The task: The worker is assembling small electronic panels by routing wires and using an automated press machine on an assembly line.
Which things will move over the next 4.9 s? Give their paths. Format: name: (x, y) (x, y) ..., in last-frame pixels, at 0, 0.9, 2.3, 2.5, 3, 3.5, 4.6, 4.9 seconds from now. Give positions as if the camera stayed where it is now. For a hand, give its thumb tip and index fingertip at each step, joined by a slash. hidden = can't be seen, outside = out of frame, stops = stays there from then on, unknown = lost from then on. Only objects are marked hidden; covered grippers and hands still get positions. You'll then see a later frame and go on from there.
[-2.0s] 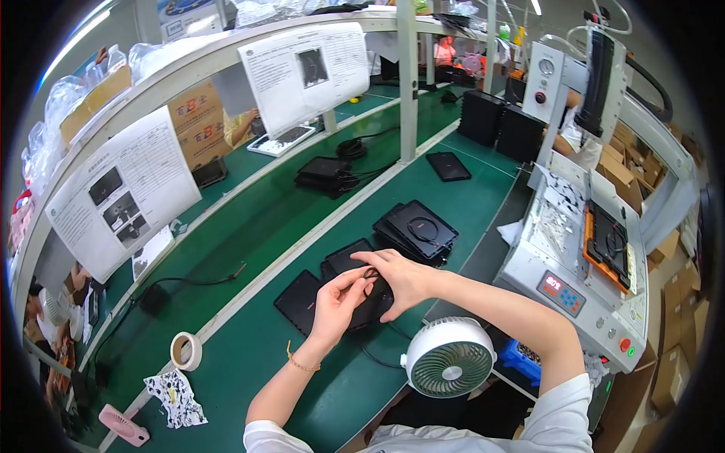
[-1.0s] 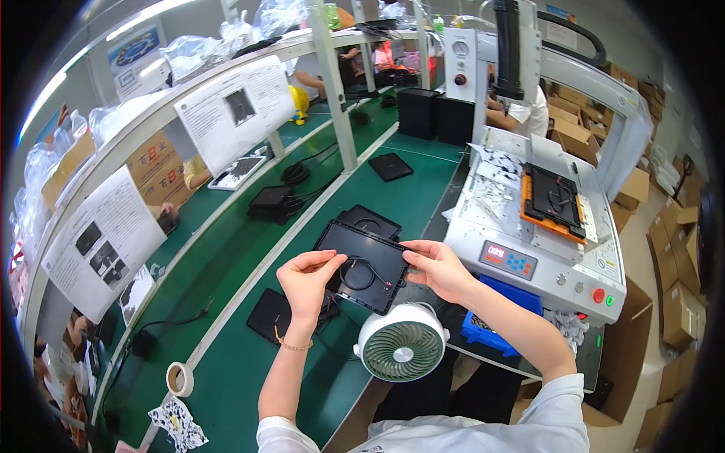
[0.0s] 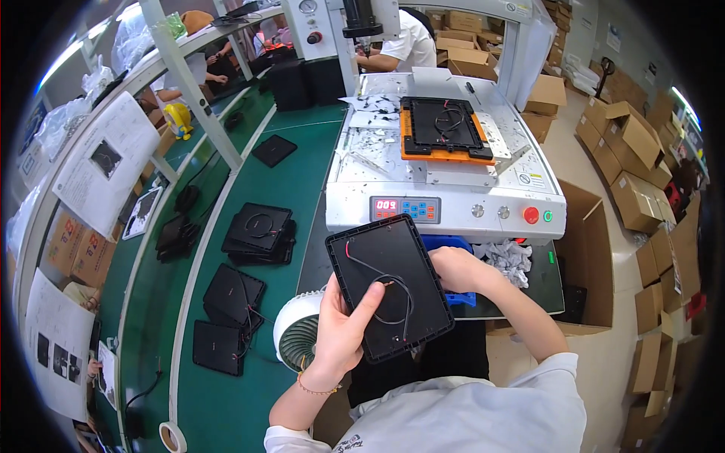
black panel with cable: (390, 288) (383, 277) (519, 203) (553, 192) (528, 118) (452, 111) (443, 108) (443, 108)
black panel with cable: (443, 123) (443, 123) (443, 123) (446, 121) (448, 122) (396, 77) (368, 167) (408, 182)
left hand: (379, 285)/(366, 261) (365, 271)/(370, 253) (436, 132)/(385, 113) (480, 132)/(414, 99) (478, 135)/(409, 91) (427, 95)/(339, 44) (389, 190)/(314, 128) (421, 214)/(355, 134)
right hand: (431, 284)/(430, 278) (449, 328)/(447, 319) (505, 271)/(548, 167) (531, 246)/(576, 165) (504, 145)/(549, 108) (415, 143)/(461, 94) (543, 218)/(555, 199) (528, 238)/(547, 219)

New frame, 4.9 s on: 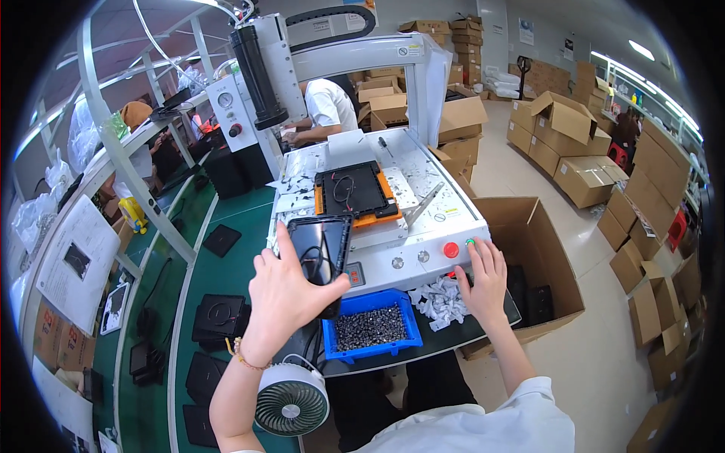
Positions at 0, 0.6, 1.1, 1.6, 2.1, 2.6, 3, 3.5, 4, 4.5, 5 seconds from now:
black panel with cable: (318, 260) (396, 337) (401, 357) (322, 338) (308, 342) (321, 346) (330, 348) (350, 362) (241, 448) outside outside
left hand: (341, 282)/(273, 226) (389, 354)/(336, 298) (343, 343)/(417, 330) (287, 347)/(338, 299) (292, 376)/(309, 303) (300, 379)/(329, 308) (300, 381)/(343, 310) (323, 400)/(358, 322) outside/(224, 418) outside outside
right hand: (460, 268)/(473, 244) (439, 301)/(422, 276) (437, 337)/(423, 327) (459, 359)/(463, 351) (387, 377)/(382, 361) (385, 385)/(391, 389) (389, 384)/(390, 383) (412, 380)/(412, 371) (381, 390)/(360, 371) (367, 388)/(363, 386) (398, 357)/(395, 356)

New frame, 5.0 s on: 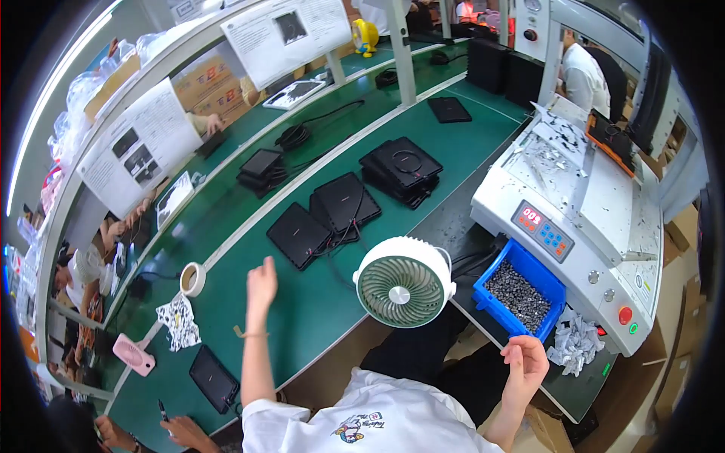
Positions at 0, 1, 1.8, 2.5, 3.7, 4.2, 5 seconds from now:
black panel with cable: (299, 236) (329, 172) (354, 209) (356, 211) (356, 211) (356, 211) (364, 214)
stack of black wired panels: (263, 171) (263, 171) (263, 171) (263, 171) (248, 185) (237, 187) (223, 169)
left hand: (271, 258)/(270, 273) (297, 193)/(308, 195) (339, 231)/(329, 232) (260, 208)/(253, 214) (256, 188)/(251, 194) (237, 193)/(240, 194) (225, 200)/(231, 199)
right hand: (513, 344)/(511, 340) (377, 234)/(370, 232) (403, 202)/(407, 199) (477, 249)/(467, 224) (543, 309)/(545, 295) (537, 293)/(540, 282) (382, 222)/(399, 233)

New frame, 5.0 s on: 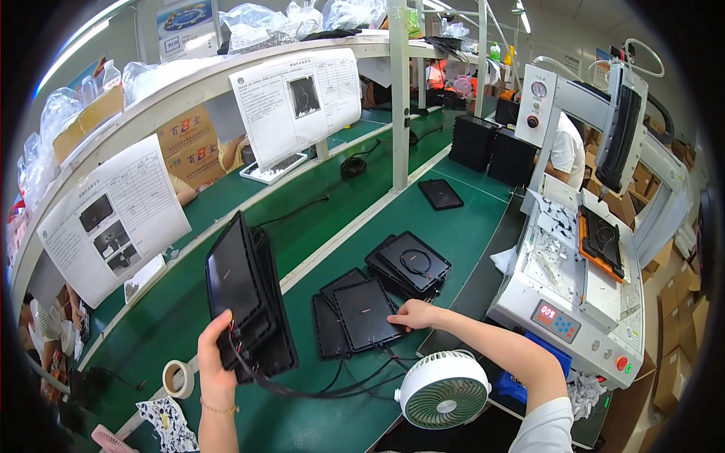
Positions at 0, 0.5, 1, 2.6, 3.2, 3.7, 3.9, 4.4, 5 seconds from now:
black panel with cable: (367, 314) (392, 262) (447, 258) (356, 286) (358, 289) (354, 289) (354, 287) (355, 281) (361, 284)
stack of black wired panels: (247, 300) (212, 347) (339, 302) (363, 332) stops
left hand: (224, 312)/(230, 310) (205, 384)/(188, 357) (335, 305)/(327, 300) (344, 302)/(343, 302) (330, 303)/(326, 304) (338, 304)/(342, 295) (346, 302)/(358, 275) (348, 285)/(358, 284) (347, 289)/(347, 274)
right hand: (385, 320)/(400, 327) (418, 255)/(410, 269) (480, 255)/(466, 265) (404, 328)/(404, 336) (408, 277)/(402, 274) (388, 308)/(382, 302) (370, 325)/(365, 319) (364, 305)/(372, 294) (378, 303)/(385, 283)

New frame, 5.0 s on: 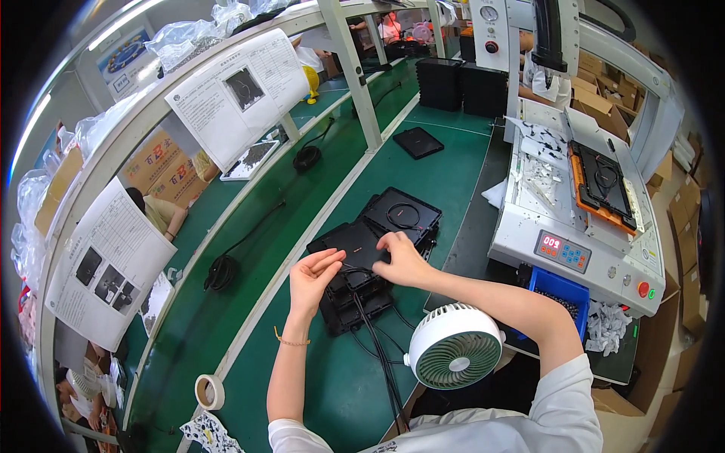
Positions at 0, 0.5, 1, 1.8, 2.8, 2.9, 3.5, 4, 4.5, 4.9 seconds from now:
black panel with cable: (352, 254) (360, 260) (399, 239) (586, 333) (550, 297) (549, 297) (548, 305) (541, 303) (556, 304) (637, 302)
left hand: (338, 263)/(335, 248) (343, 247)/(329, 224) (364, 209)/(347, 187) (531, 323)/(523, 283) (515, 289)/(512, 268) (515, 291)/(513, 270) (520, 300)/(516, 279) (515, 301)/(512, 279) (516, 311)/(520, 287) (568, 264)/(539, 217)
right hand: (376, 269)/(378, 247) (377, 244)/(378, 238) (434, 241)/(432, 228) (585, 339)/(583, 327) (547, 317)/(547, 313) (554, 313)/(554, 308) (561, 368)/(563, 360) (554, 372)/(552, 359) (540, 363)/(576, 286) (590, 358)/(633, 278)

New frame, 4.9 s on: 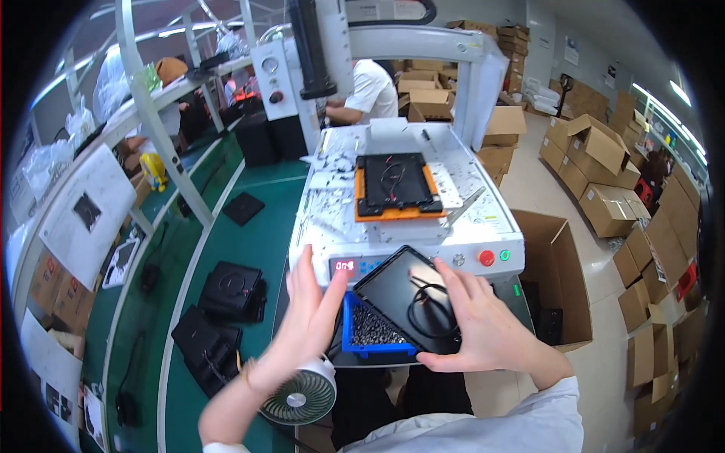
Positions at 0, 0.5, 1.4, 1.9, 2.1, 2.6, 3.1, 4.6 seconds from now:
black panel with cable: (395, 181) (394, 173) (314, 146) (289, 232) (325, 241) (398, 312) (405, 371) (344, 336)
black panel with cable: (416, 301) (512, 257) (395, 172) stops
left hand: (345, 284)/(311, 250) (426, 182)/(362, 148) (346, 151)/(268, 116) (317, 249)/(245, 191) (344, 274)/(275, 201) (408, 358)/(362, 271) (323, 341)/(408, 338) (318, 369)/(346, 288)
right hand: (424, 358)/(445, 261) (498, 300)/(532, 231) (358, 192)/(410, 149) (468, 244)/(491, 219) (480, 283)/(502, 256) (445, 305)/(439, 272) (462, 331)/(445, 303) (405, 390)/(404, 388)

